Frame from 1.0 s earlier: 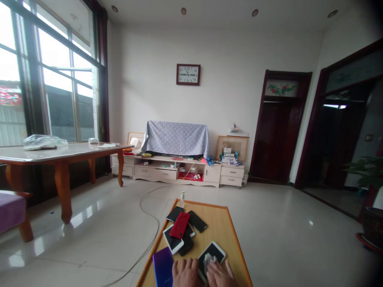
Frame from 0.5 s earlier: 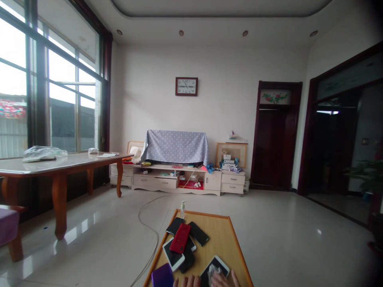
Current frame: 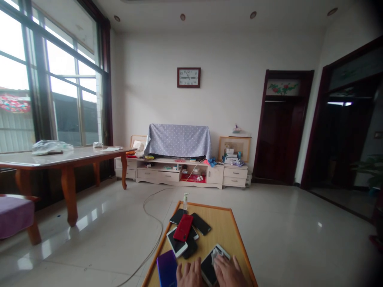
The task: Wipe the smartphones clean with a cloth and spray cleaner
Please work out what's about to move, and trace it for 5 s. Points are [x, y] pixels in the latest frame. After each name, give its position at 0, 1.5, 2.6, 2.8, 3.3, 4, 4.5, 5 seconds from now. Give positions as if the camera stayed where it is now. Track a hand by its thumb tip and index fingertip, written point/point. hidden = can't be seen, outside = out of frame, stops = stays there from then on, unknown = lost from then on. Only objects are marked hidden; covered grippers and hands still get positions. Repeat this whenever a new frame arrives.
small white wiping cloth: [216, 254] [205, 265] [208, 270] [210, 271] [209, 269] [225, 252] [220, 252] [206, 255]
right hand: [212, 270]/[208, 265] [206, 281]/[200, 271] outside/[202, 279] outside/[204, 281] outside/[203, 277] [219, 267]/[216, 259] [216, 264]/[213, 257] [207, 264]/[202, 258]

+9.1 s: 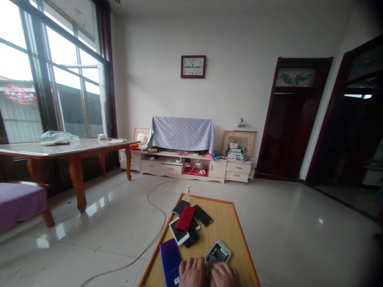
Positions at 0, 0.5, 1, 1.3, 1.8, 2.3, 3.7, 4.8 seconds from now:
small white wiping cloth: hidden hidden hidden [210, 259] [216, 250] [210, 258] [226, 242] [213, 264]
left hand: [204, 273]/[205, 265] [203, 275]/[204, 268] [208, 280]/[205, 268] [212, 284]/[206, 268] [212, 282]/[207, 263] [211, 280]/[207, 259] [213, 286]/[203, 252] [214, 281]/[208, 258]

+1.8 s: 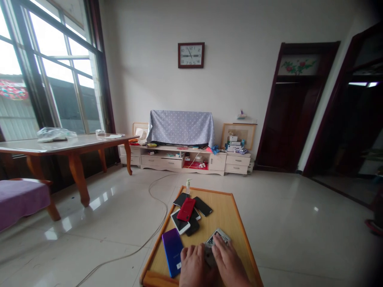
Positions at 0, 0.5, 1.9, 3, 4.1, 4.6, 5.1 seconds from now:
small white wiping cloth: [216, 238] [210, 245] [225, 230] [213, 251] [216, 235] [224, 234] [218, 225]
left hand: [212, 266]/[207, 250] [211, 265]/[207, 246] [213, 270]/[203, 240] [214, 266]/[208, 245] stops
right hand: [214, 251]/[212, 239] [212, 258]/[208, 245] [218, 240]/[218, 230] [214, 265]/[211, 252] [213, 247]/[209, 239] [222, 249]/[221, 241] [217, 236]/[215, 231]

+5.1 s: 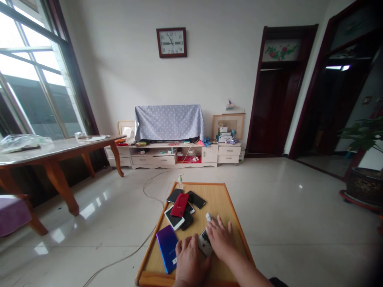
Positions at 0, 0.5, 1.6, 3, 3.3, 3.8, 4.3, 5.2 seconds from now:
white smartphone: [207, 239] [212, 235] [212, 235] [211, 234] [211, 233] [209, 239] [214, 237] [217, 236]
small white wiping cloth: [208, 218] [204, 245] [212, 232] [199, 239] [205, 232] [213, 221] [216, 237] [214, 246]
left hand: [207, 257]/[200, 237] [204, 255]/[201, 240] [209, 256]/[202, 240] [199, 253]/[197, 236] [201, 253]/[196, 235] [207, 256]/[200, 237] [212, 257]/[205, 243] [212, 256]/[208, 251]
right hand: [208, 229]/[206, 223] [206, 258]/[203, 246] [212, 246]/[211, 232] [199, 257]/[192, 245] [201, 259]/[193, 245] [210, 233]/[209, 224] [218, 254]/[211, 241] [223, 255]/[215, 247]

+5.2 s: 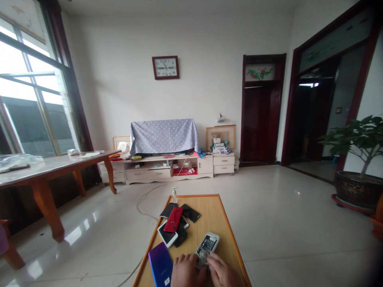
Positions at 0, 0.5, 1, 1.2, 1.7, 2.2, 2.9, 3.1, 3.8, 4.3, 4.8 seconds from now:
white smartphone: [207, 247] [205, 244] [210, 248] [207, 247] [205, 246] [201, 250] [201, 251] [204, 243] [202, 244] [206, 243] [205, 261]
small white wiping cloth: [204, 258] [200, 251] [199, 255] [197, 254] [199, 245] [206, 231] [205, 231] [194, 243] [210, 232] [219, 236] [206, 243]
left hand: [202, 269]/[199, 265] [199, 261]/[199, 264] [197, 266]/[200, 264] [196, 264]/[200, 264] [196, 262]/[198, 262] [194, 260]/[197, 264] [194, 260]/[197, 263] [195, 261]/[198, 260] [194, 259]/[196, 263] [198, 246]/[201, 246] [204, 247]/[203, 252]
right hand: [212, 267]/[206, 259] [204, 248]/[200, 248] [203, 252]/[197, 252] [203, 254]/[197, 253] [201, 251]/[195, 249] [206, 233]/[203, 237] [205, 234]/[204, 243] [196, 249]/[193, 255] [211, 226]/[209, 230] [221, 227]/[217, 227] [207, 233]/[203, 234]

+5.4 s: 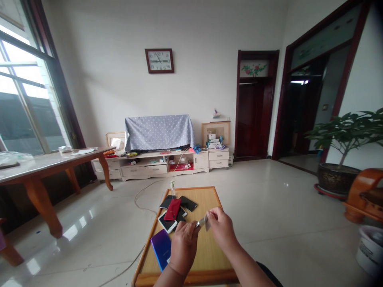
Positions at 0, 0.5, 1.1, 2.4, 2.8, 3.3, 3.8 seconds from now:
white smartphone: [201, 223] [201, 223] [198, 226] [201, 239] [194, 221] [198, 218] [194, 222]
small white wiping cloth: [207, 222] [208, 222] [201, 227] [198, 229] [204, 215] [191, 218] [198, 219]
left hand: [198, 229]/[200, 228] [197, 228]/[199, 228] [197, 230]/[200, 230] [194, 224]/[193, 218] [190, 222]/[192, 219] [192, 227]/[194, 222] [194, 227]/[195, 222]
right hand: [209, 212]/[209, 218] [207, 211]/[209, 218] [204, 216]/[205, 221] [201, 228]/[202, 231] [211, 209]/[208, 210] [196, 223]/[195, 222] [201, 217]/[200, 221]

